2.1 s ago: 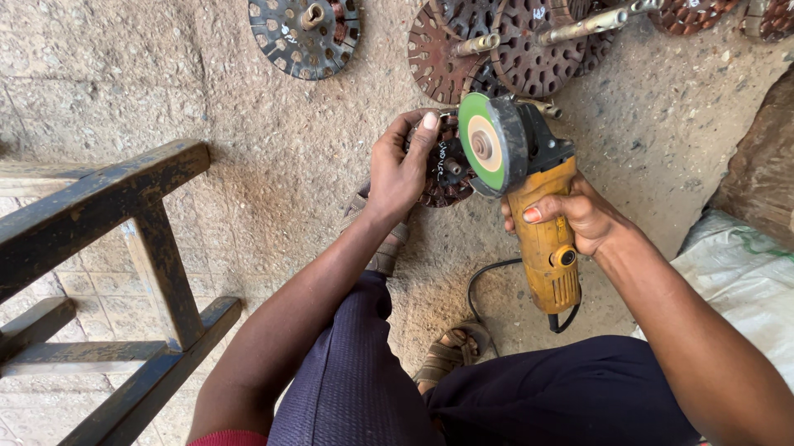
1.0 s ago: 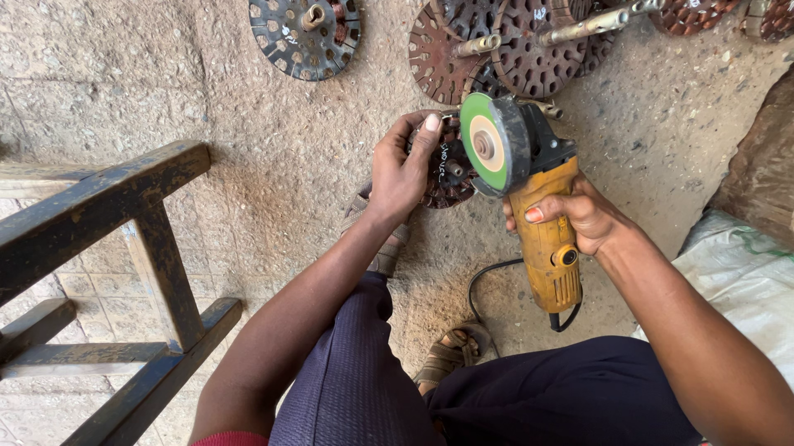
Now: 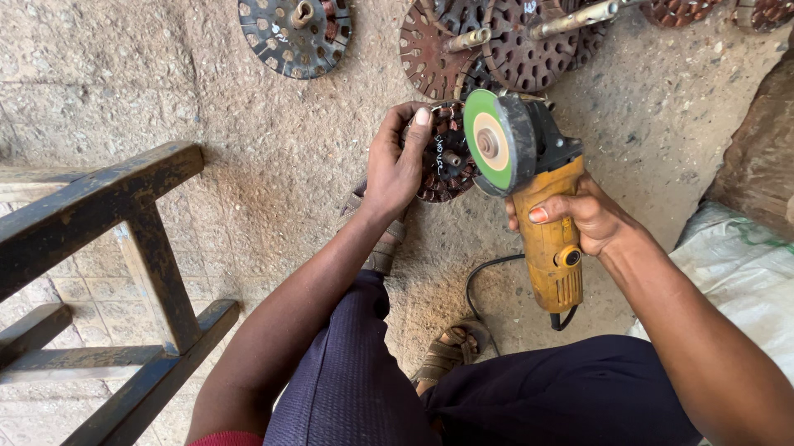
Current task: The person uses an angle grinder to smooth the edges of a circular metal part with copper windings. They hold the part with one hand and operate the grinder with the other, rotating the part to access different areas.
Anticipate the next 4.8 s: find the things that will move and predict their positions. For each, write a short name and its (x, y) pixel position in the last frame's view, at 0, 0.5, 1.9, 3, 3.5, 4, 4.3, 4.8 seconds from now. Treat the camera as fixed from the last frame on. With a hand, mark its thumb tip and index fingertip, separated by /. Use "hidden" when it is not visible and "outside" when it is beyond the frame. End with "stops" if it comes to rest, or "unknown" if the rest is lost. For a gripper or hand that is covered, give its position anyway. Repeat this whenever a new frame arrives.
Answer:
left hand: (425, 117)/(428, 112) (430, 117)/(435, 112) (431, 114)/(427, 110) (429, 116)/(436, 115) (432, 117)/(438, 116) (434, 122)/(429, 114) (430, 121)/(412, 141) (430, 110)/(416, 112)

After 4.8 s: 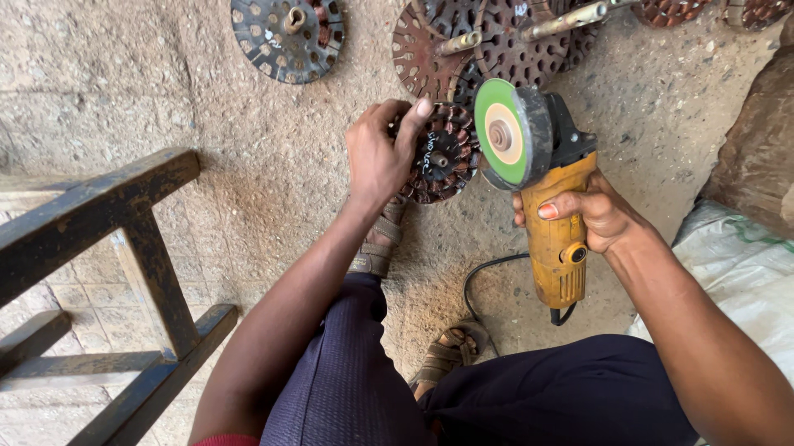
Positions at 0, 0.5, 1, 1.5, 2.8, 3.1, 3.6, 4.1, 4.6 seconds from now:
yellow angle grinder with green disc: (551, 193) (552, 194) (544, 193) (540, 191) (534, 191) stops
left hand: (424, 109)/(411, 112) (409, 88)/(412, 95) (404, 89)/(407, 94) (420, 93)/(426, 124) (439, 102)/(435, 114) (435, 100)/(431, 119) (438, 103)/(432, 121) (434, 101)/(428, 130) (437, 106)/(432, 128)
right hand: (549, 210)/(522, 179) (550, 211)/(523, 180) (542, 209)/(517, 179) (539, 209)/(512, 177) (533, 210)/(508, 180) stops

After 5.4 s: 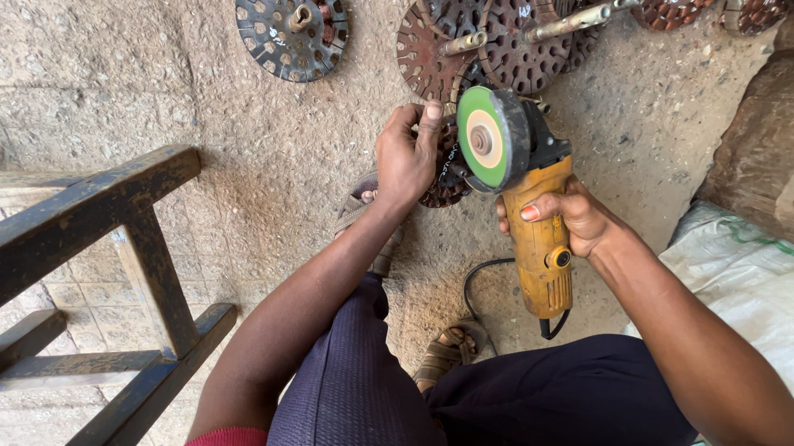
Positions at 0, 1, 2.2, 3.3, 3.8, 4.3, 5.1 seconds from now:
yellow angle grinder with green disc: (531, 196) (548, 196) (535, 198) (532, 199) (531, 197) (531, 199) (559, 204)
left hand: (439, 106)/(432, 131) (432, 100)/(432, 126) (416, 99)/(416, 115) (415, 99)/(411, 120) (419, 102)/(412, 121) (419, 99)/(413, 120) (409, 93)/(412, 98)
right hand: (531, 213)/(505, 187) (549, 215)/(520, 185) (536, 216)/(508, 189) (530, 215)/(505, 191) (528, 215)/(504, 188) (529, 216)/(505, 191) (560, 221)/(531, 189)

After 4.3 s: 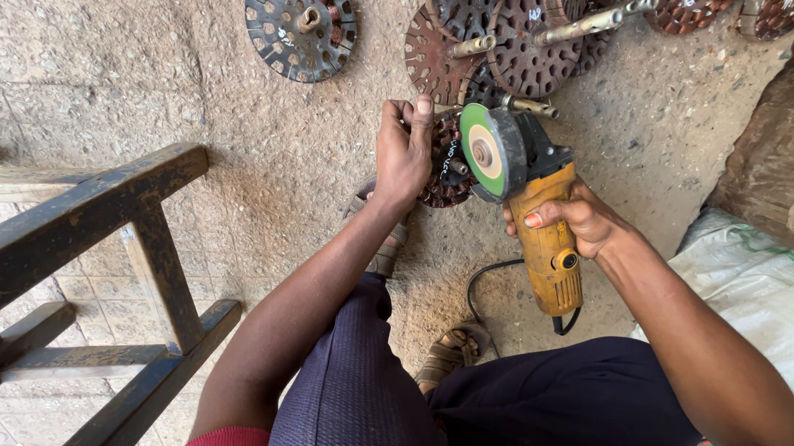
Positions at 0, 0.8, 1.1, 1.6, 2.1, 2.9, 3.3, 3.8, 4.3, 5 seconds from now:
yellow angle grinder with green disc: (536, 203) (565, 209) (567, 210) (564, 210) (555, 206) (540, 204) stops
round stator with copper windings and white writing: (444, 160) (442, 152) (443, 133) (447, 141) (440, 149) (446, 161) stops
left hand: (425, 101)/(419, 123) (414, 96)/(418, 100) (423, 95)/(419, 91) (431, 106)/(434, 100) (412, 108)/(429, 105) (428, 130)/(435, 120) stops
right hand: (534, 221)/(510, 194) (565, 226)/(536, 193) (567, 227)/(538, 192) (566, 228)/(535, 193) (556, 225)/(525, 194) (540, 222)/(512, 195) (536, 223)/(509, 195) stops

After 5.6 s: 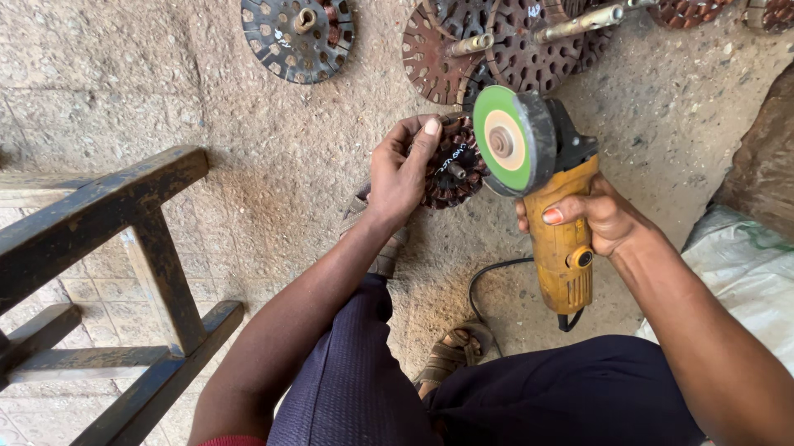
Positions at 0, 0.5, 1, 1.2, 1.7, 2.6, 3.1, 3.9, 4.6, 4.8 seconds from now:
yellow angle grinder with green disc: (553, 197) (542, 200) (542, 201) (541, 202) (543, 201) (537, 208) (555, 198) (561, 214) (540, 209) (539, 208)
left hand: (432, 127)/(438, 124) (437, 132)/(441, 128) (440, 136)/(441, 135) (440, 134)/(442, 133) (446, 136)/(442, 132) (440, 129)/(442, 128) (440, 120)/(432, 108) (464, 134)/(452, 125) (437, 109)/(421, 104) (437, 110)/(417, 106)
right hand: (554, 214)/(524, 183) (546, 218)/(516, 188) (543, 219)/(514, 191) (542, 220)/(514, 193) (543, 220)/(515, 194) (536, 226)/(512, 198) (558, 219)/(527, 186) (561, 232)/(530, 199) (539, 228)/(514, 199) (538, 226)/(512, 198)

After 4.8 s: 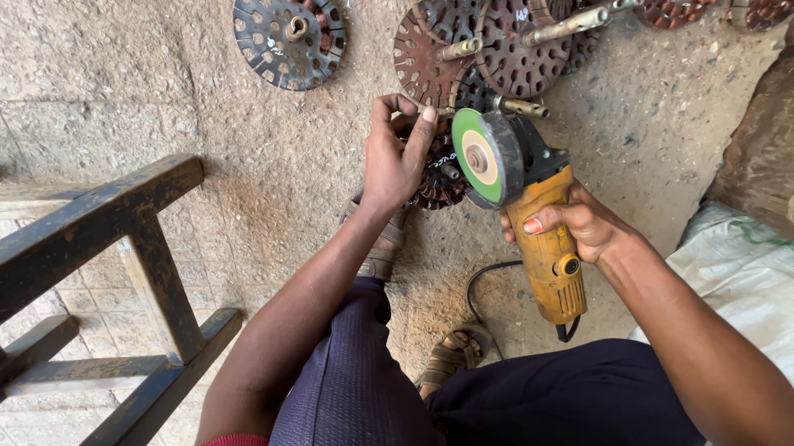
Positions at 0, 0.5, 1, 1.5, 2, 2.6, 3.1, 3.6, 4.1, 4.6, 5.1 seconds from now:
left hand: (429, 113)/(410, 110) (428, 113)/(407, 117) (426, 111)/(406, 117) (426, 113)/(406, 120) (427, 112)/(406, 120) (430, 114)/(409, 122) (432, 115)/(411, 123) (434, 115)/(412, 112) (439, 122)/(419, 117) (432, 114)/(417, 120) (437, 121)/(422, 123)

